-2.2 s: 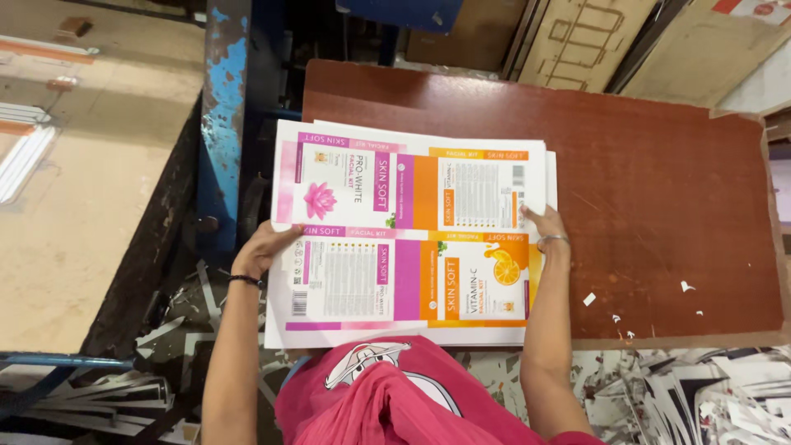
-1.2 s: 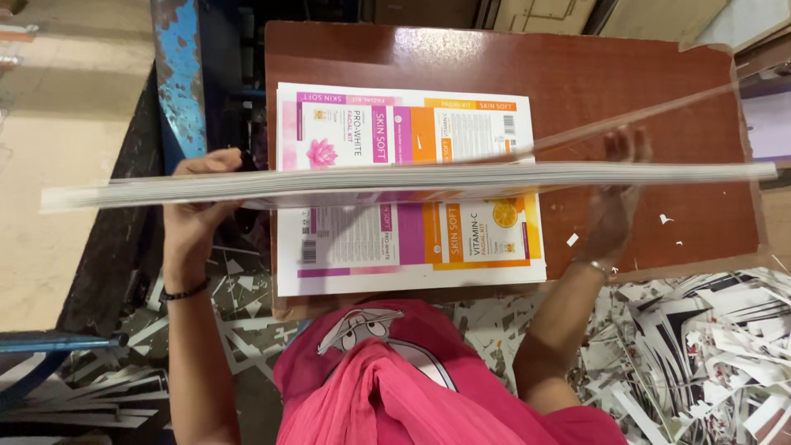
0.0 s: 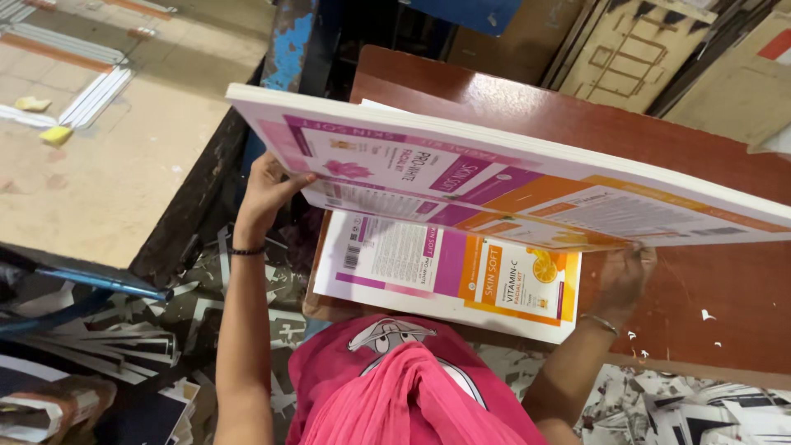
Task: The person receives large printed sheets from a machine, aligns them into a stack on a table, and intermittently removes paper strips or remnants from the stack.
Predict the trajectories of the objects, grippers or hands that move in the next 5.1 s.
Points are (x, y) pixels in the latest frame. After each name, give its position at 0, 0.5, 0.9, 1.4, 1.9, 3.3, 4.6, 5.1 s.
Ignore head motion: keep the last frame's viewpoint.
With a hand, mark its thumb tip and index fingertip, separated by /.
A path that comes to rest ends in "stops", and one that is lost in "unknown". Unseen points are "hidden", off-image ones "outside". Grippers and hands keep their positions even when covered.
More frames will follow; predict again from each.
stack of printed sheets: (463, 200) (456, 193) (459, 193) (457, 211) (460, 209) (440, 215) (386, 239) (374, 246)
left hand: (314, 177)/(305, 149) (322, 168)/(314, 145) (307, 172)/(304, 153) (349, 195)/(350, 193) (348, 198)/(349, 194) (323, 308)/(292, 256) (300, 278)/(311, 272) (305, 291)/(289, 263)
right hand: (634, 242)/(633, 234) (620, 236)/(632, 214) (610, 230)/(612, 223) (588, 242)/(584, 239) (590, 241)/(587, 237) (556, 152)/(570, 146) (304, 317)/(291, 276) (303, 292)/(286, 272)

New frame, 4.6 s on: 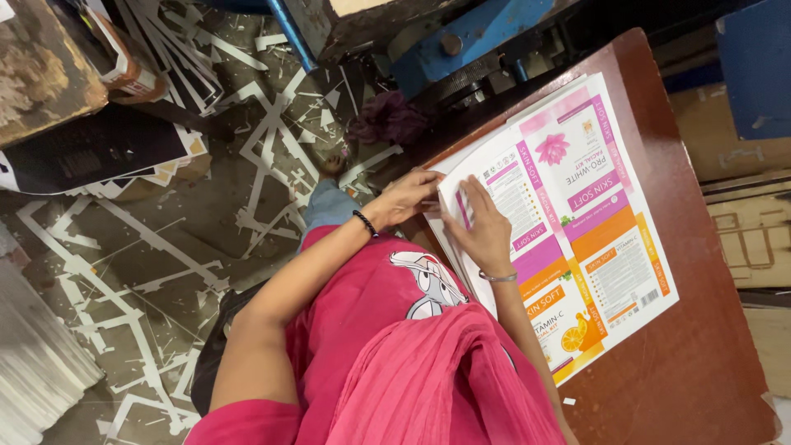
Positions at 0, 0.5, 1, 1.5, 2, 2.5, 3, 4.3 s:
stack of printed sheets: (562, 232) (556, 229) (554, 230) (560, 230) (565, 231) (564, 230) (584, 231) (592, 224)
left hand: (445, 182)/(454, 186) (457, 200)/(461, 165) (450, 198)/(454, 167) (429, 176)/(433, 179) (433, 181)/(434, 184) (457, 183)/(446, 165) (464, 174)/(450, 166) (478, 146)/(476, 149)
right hand: (443, 219)/(467, 180) (463, 200)/(467, 173) (470, 191)/(466, 180) (466, 194)/(463, 178) (466, 196)/(465, 178) (474, 196)/(474, 178) (511, 207)/(519, 193) (461, 209)/(465, 193)

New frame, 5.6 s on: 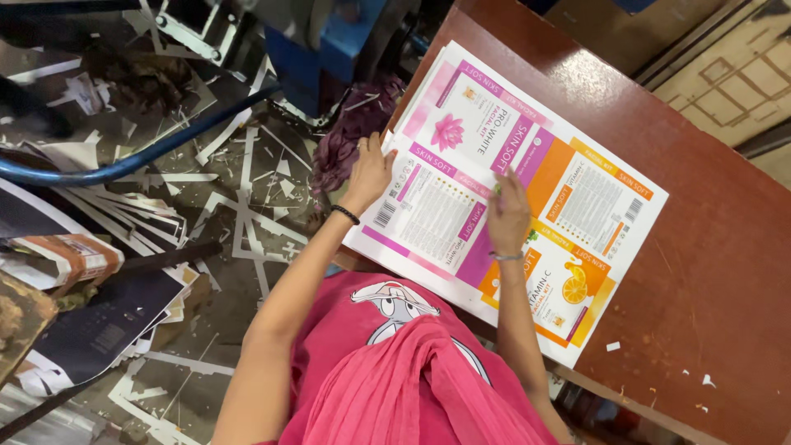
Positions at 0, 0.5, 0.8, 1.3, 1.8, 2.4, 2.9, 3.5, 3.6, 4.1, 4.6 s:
stack of printed sheets: (507, 204) (511, 203) (510, 205) (496, 178) (496, 178) hidden hidden hidden hidden hidden hidden
printed facial kit sheet: hidden hidden hidden hidden outside (524, 203) (509, 211) (429, 208) (422, 203) (407, 170) (404, 160)
left hand: (393, 154)/(379, 140) (403, 151)/(387, 132) (403, 159)/(395, 141) (328, 172)/(321, 161) (310, 201)/(315, 198) (385, 176)/(398, 168) (416, 150)/(406, 136) (382, 200)/(383, 193) (383, 193)/(385, 189) (385, 183)/(384, 176) (402, 160)/(397, 154)
right hand: (499, 196)/(502, 177) (614, 254)/(623, 267) (607, 257)/(634, 277) outside outside (626, 337)/(622, 313) (550, 318)/(555, 286) (405, 186)/(390, 181) stops

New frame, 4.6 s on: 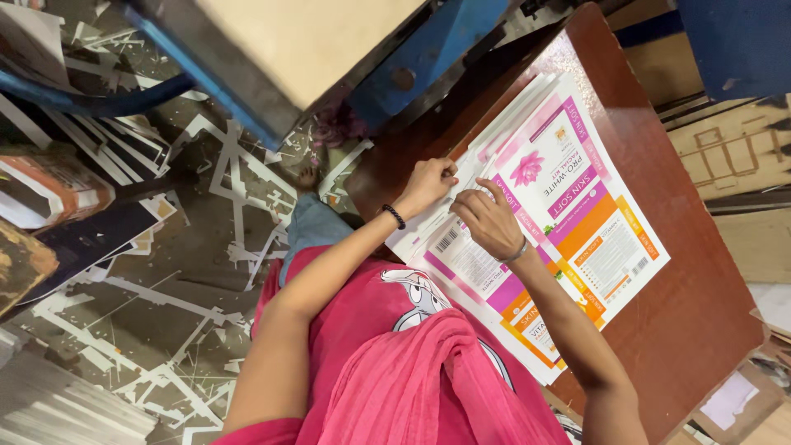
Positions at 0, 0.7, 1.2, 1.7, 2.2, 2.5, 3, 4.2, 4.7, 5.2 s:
printed facial kit sheet: (541, 237) (540, 244) (551, 264) (581, 260) (581, 260) (581, 260) (581, 260) hidden hidden hidden
printed facial kit sheet: hidden hidden hidden hidden outside hidden outside (608, 307) (616, 311) (598, 304)
left hand: (459, 180)/(455, 171) (440, 173)/(446, 164) (463, 178)/(462, 173) (414, 181)/(415, 182) (384, 184)/(385, 183) (373, 177)/(383, 177) (466, 67)/(542, 119) (457, 222)/(450, 194) (390, 264)/(423, 223) (392, 249)/(406, 226)
right hand: (468, 214)/(454, 207) (469, 216)/(453, 209) (468, 219)/(454, 212) outside outside outside (666, 430)/(669, 432) (575, 365)/(581, 363) (647, 272)/(665, 268) (656, 284)/(661, 286)

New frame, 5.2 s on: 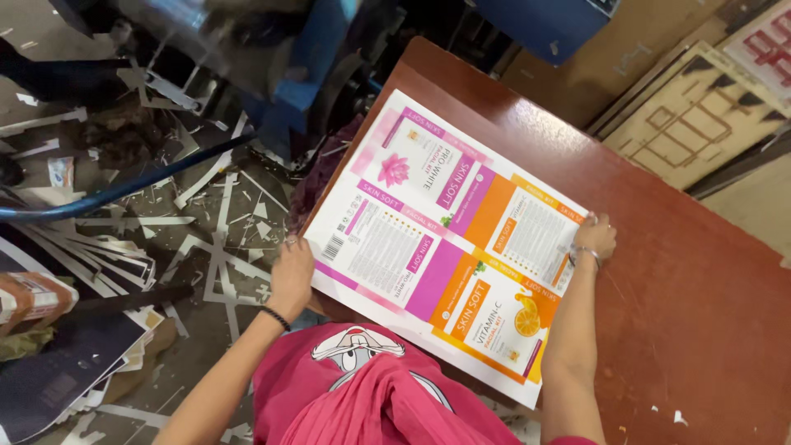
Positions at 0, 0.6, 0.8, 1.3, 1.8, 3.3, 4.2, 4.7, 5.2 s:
printed facial kit sheet: (447, 235) (405, 271) (383, 276) (253, 198) (253, 198) hidden hidden hidden hidden
printed facial kit sheet: hidden hidden hidden hidden outside (447, 265) (402, 220) hidden hidden
printed facial kit sheet: hidden hidden hidden hidden outside hidden outside (449, 249) (475, 264)
left hand: (296, 271)/(297, 244) (303, 281)/(297, 254) (304, 300)/(299, 259) (247, 273)/(234, 258) (251, 257)/(255, 242) (309, 292)/(314, 258) (258, 220)/(276, 215) (303, 250)/(317, 243) (311, 318)/(307, 245)
right hand: (590, 212)/(600, 214) (392, 227)/(413, 200) (359, 228)/(374, 197) outside (166, 53)/(159, 43) (586, 235)/(618, 224) (205, 35)/(212, 38) (554, 391)/(536, 358) (595, 295)/(627, 274)

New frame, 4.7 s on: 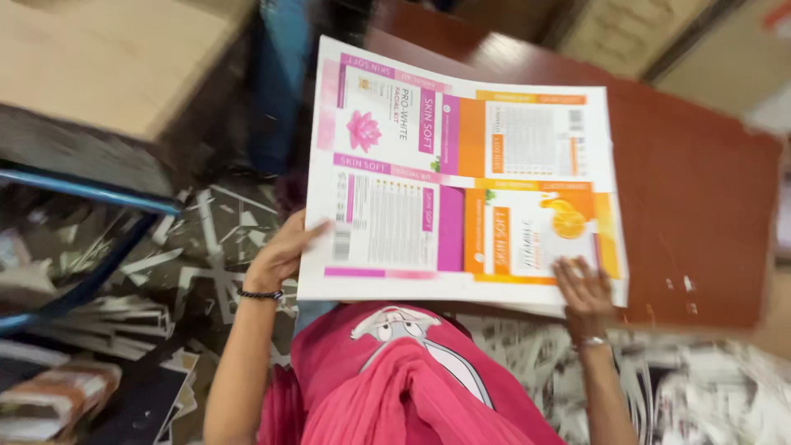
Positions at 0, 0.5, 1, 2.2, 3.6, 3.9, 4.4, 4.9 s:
printed facial kit sheet: (460, 180) (481, 193) (471, 200) (476, 220) hidden hidden hidden hidden
printed facial kit sheet: hidden hidden hidden (214, 97) (474, 204) (471, 195) (471, 195) hidden
printed facial kit sheet: hidden hidden hidden outside hidden hidden outside (459, 192)
left hand: (320, 220)/(329, 211) (341, 283)/(320, 215) (325, 285)/(324, 240) (226, 252)/(261, 232) (331, 265)/(317, 238) (342, 293)/(305, 242) (301, 269)/(278, 254) (296, 257)/(316, 239)
right hand: (575, 284)/(554, 261) (587, 198)/(612, 171) (612, 136)/(621, 140) (427, 134)/(402, 118) (552, 147)/(577, 117) outside (43, 19)/(56, 14) (589, 284)/(564, 262)

